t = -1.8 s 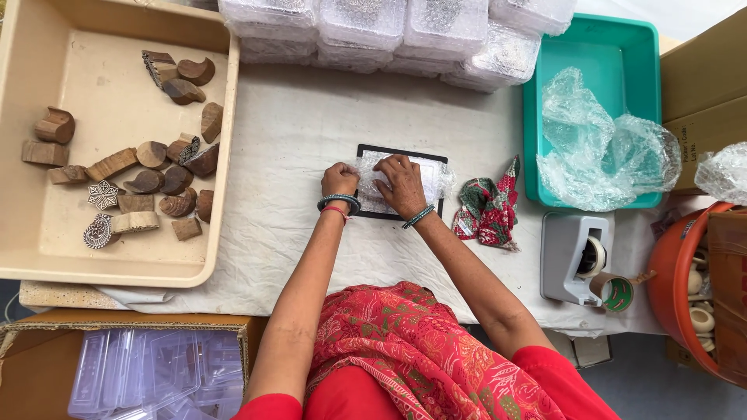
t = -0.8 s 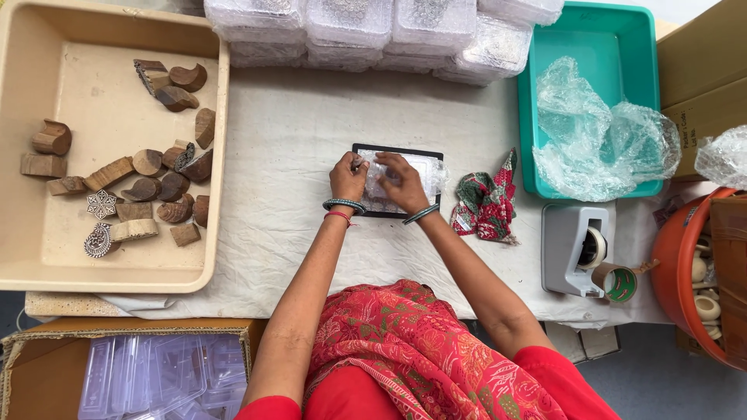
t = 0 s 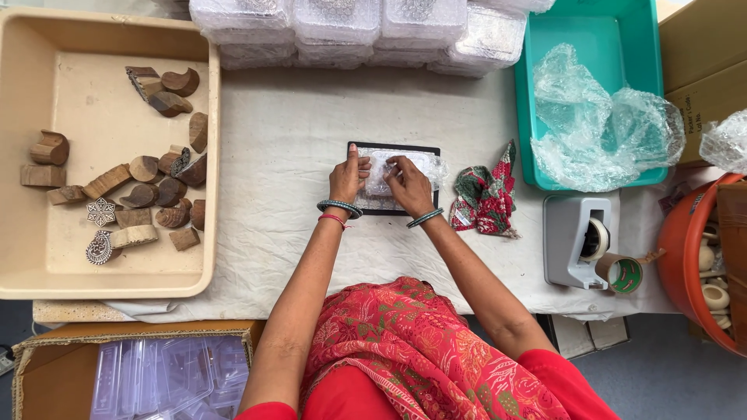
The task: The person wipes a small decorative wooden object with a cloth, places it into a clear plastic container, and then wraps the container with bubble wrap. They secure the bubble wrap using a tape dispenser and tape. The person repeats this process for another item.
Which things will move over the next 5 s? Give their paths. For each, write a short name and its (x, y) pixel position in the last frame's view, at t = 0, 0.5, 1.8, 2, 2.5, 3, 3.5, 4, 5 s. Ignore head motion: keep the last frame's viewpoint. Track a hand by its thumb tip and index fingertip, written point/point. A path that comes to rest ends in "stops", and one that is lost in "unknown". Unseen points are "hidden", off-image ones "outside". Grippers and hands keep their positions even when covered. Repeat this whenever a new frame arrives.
left hand: (352, 145)/(370, 161) (343, 160)/(347, 156) (367, 186)/(383, 157) (369, 185)/(387, 158) (366, 186)/(387, 158) (368, 184)/(387, 159) (373, 183)/(385, 156) (370, 184)/(387, 158) (375, 179)/(384, 161)
right hand: (384, 176)/(389, 164) (381, 175)/(389, 176) (393, 169)/(398, 178) (393, 171)/(396, 180) (407, 166)/(405, 171) (398, 176)/(393, 174) (400, 167)/(397, 172) (398, 172)/(412, 179) (406, 209)/(403, 189)

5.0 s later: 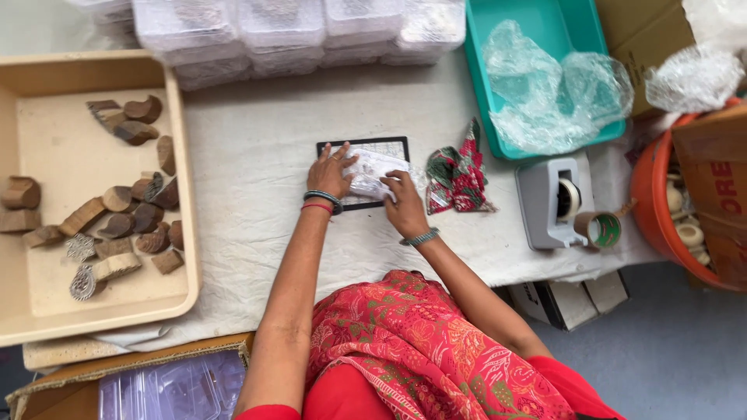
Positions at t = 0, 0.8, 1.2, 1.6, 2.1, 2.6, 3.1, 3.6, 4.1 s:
strip of clear tape: hidden (567, 236) (574, 246) (574, 252) (583, 251) (372, 178) hidden hidden hidden
left hand: (353, 176)/(358, 157) (356, 176)/(359, 154) (357, 175)/(360, 153) (357, 174)/(360, 152) (348, 177)/(350, 155) (357, 182)/(357, 159) (358, 185)/(359, 162) (355, 183)/(357, 159) (354, 197)/(340, 175)
right hand: (385, 199)/(379, 179) (571, 236)/(569, 236) (582, 240)/(579, 241) (572, 258)/(571, 261) (586, 267)/(589, 267) (373, 175)/(382, 179) (360, 179)/(376, 176) (427, 187)/(439, 189) (411, 185)/(422, 171)

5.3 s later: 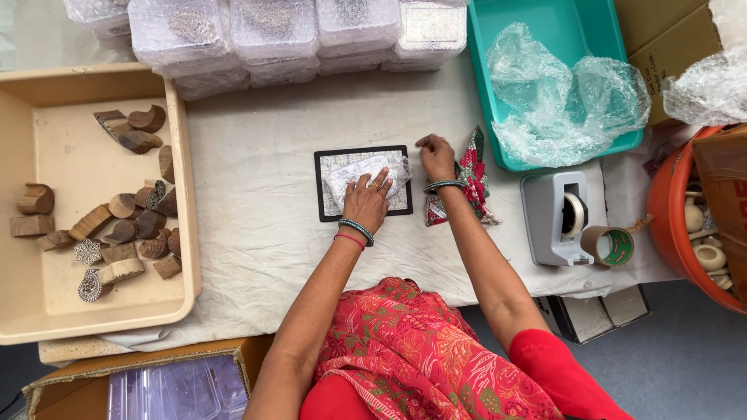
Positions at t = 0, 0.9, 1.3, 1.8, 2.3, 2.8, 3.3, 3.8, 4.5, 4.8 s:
right hand: (427, 148)/(419, 143) (400, 157)/(403, 162) (422, 163)/(414, 155) (431, 161)/(426, 151) (399, 163)/(417, 141) (397, 161)/(399, 156) (415, 163)/(409, 146) (425, 151)/(419, 146) (427, 140)/(429, 136) (393, 167)/(403, 143)

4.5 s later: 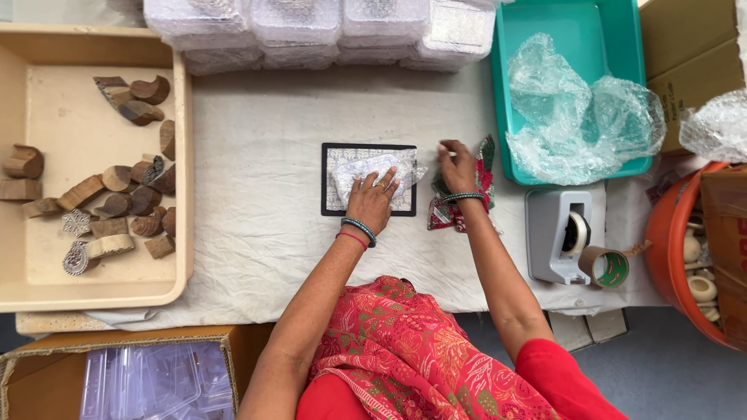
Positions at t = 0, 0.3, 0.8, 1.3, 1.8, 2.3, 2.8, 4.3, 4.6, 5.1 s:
right hand: (440, 146)/(442, 141) (402, 169)/(414, 145) (402, 167)/(402, 162) (405, 176)/(395, 170) (394, 199)/(392, 179) (394, 161)/(405, 146) (404, 172)/(393, 161) (394, 179)/(383, 163) (393, 176)/(382, 166) (396, 171)/(387, 163)

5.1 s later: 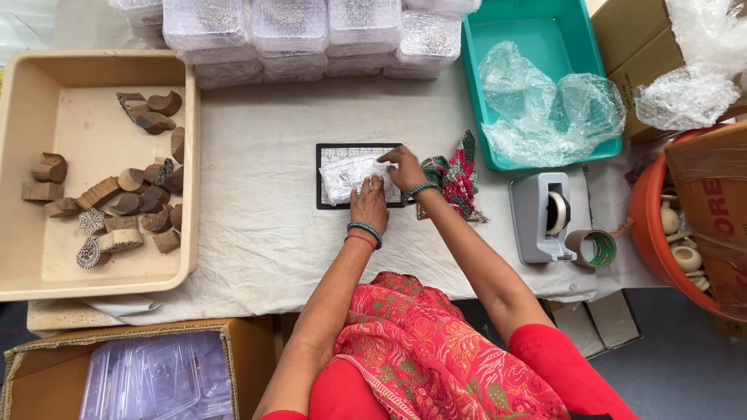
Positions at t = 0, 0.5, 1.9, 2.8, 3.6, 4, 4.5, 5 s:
strip of clear tape: hidden hidden (567, 263) (465, 205) (386, 160) (393, 172) stops
right hand: (388, 167)/(379, 160) (578, 239)/(577, 233) (572, 266)/(570, 267) (476, 205)/(474, 209) (393, 162)/(396, 157) (399, 166)/(398, 172) (402, 168)/(403, 173) (405, 164)/(409, 162)

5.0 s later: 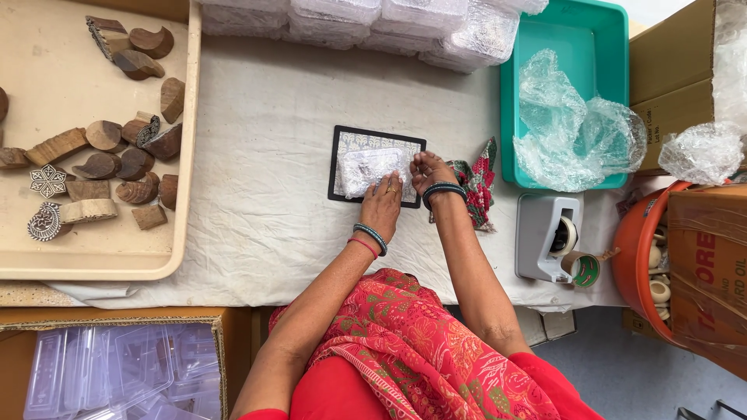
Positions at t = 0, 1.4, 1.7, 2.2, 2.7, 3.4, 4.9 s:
bubble-wrapped clear plastic container: (373, 170) (373, 170) (373, 170) (372, 167) (379, 168) (388, 166) (391, 172)
strip of clear tape: (409, 163) (398, 175) (396, 176) hidden hidden hidden hidden
left hand: (389, 208)/(399, 178) (391, 208)/(399, 183) (392, 205)/(397, 183) (389, 178)/(407, 167) (387, 174)/(409, 169) (389, 173)/(388, 164) (422, 187)/(421, 157)
right hand: (421, 154)/(425, 152) (419, 180)/(411, 173) (419, 179)/(411, 176) (414, 181)/(408, 176) (418, 183)/(419, 166) (407, 183)/(418, 171) (542, 272)/(541, 266)

